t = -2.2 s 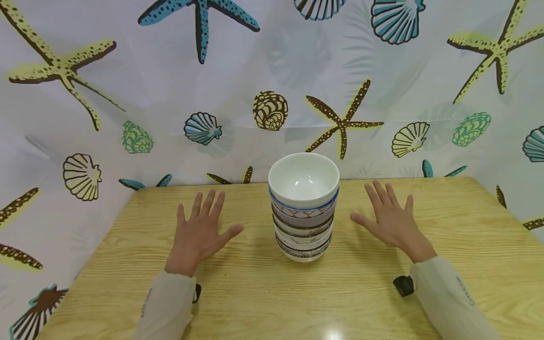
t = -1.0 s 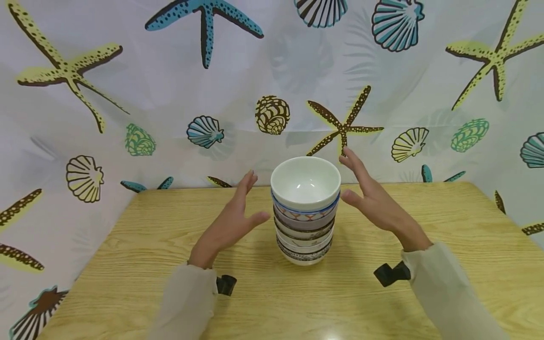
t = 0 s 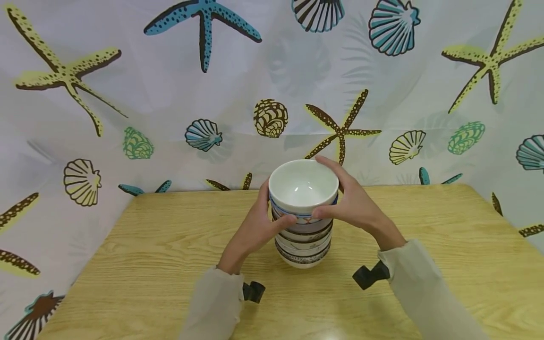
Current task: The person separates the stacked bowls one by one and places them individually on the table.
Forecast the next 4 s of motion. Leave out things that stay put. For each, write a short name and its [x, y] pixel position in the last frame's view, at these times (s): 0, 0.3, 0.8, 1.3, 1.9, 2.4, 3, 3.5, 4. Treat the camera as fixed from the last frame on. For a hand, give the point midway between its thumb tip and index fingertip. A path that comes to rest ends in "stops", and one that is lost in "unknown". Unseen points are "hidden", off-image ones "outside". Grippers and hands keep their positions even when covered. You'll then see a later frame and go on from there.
plain white bowl: [303, 187] [305, 187] [304, 187] [304, 187] [313, 176] [345, 166] [378, 182] [382, 201] [378, 216]
right hand: [296, 179] [294, 180] [293, 183] [291, 185] [301, 173] [332, 165] [360, 181] [364, 198] [361, 211]

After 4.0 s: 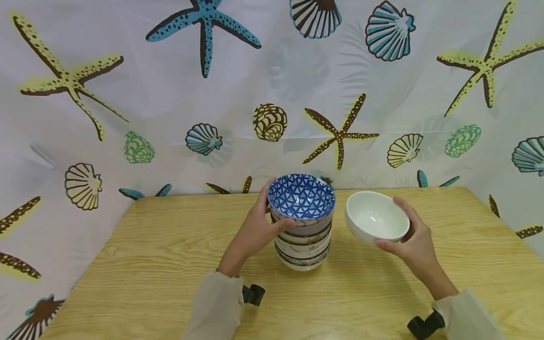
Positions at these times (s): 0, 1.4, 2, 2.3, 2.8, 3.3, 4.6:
plain white bowl: [377, 218] [369, 241] [368, 243] [368, 244] [368, 245] [368, 244] [364, 247]
right hand: [360, 213] [352, 230] [351, 233] [352, 234] [350, 236] [349, 236] [339, 209]

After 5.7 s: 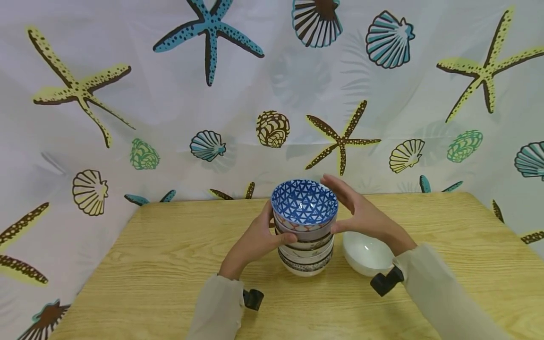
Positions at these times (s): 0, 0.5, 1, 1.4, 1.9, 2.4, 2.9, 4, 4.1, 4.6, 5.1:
blue triangle-patterned bowl: [304, 205] [304, 204] [305, 205] [305, 205] [305, 204] [312, 196] [325, 189] [367, 187] [372, 189] [400, 200] [418, 214]
right hand: [306, 195] [296, 194] [293, 195] [293, 196] [293, 197] [300, 190] [311, 184] [348, 184] [354, 185] [379, 195] [396, 210]

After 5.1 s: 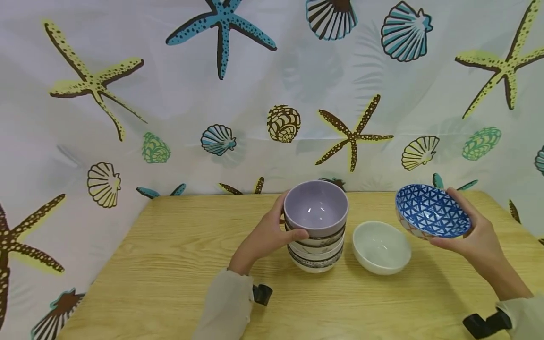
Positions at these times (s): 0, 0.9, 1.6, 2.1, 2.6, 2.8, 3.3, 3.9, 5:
blue triangle-patterned bowl: [432, 212] [449, 232] [447, 242] [448, 246] [446, 252] stops
right hand: [408, 208] [422, 222] [422, 230] [422, 233] [419, 237] [419, 238] [421, 243] [423, 242] [392, 210]

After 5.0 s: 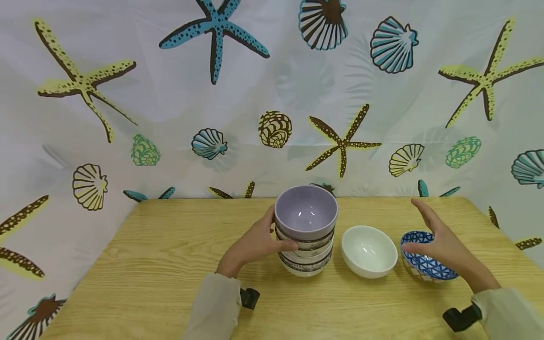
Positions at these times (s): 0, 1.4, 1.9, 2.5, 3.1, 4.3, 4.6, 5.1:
lavender bowl: [306, 212] [306, 212] [307, 213] [306, 213] [306, 213] [336, 195] [352, 195] [368, 201]
right hand: [380, 214] [305, 201] [297, 202] [295, 204] [293, 204] [322, 190] [336, 190] [351, 194]

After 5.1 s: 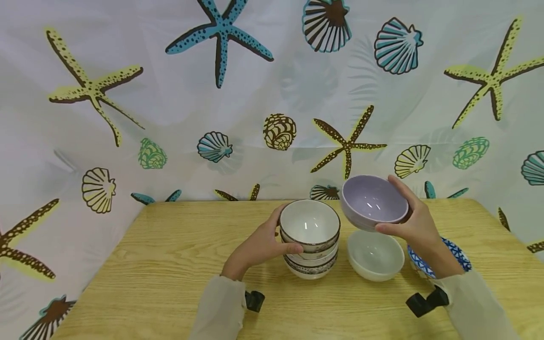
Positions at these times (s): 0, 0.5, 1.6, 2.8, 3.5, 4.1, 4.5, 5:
lavender bowl: [374, 203] [399, 208] [457, 224] [498, 242] [501, 253] [500, 258] stops
right hand: [356, 196] [380, 201] [433, 218] [474, 233] [476, 241] [475, 245] stops

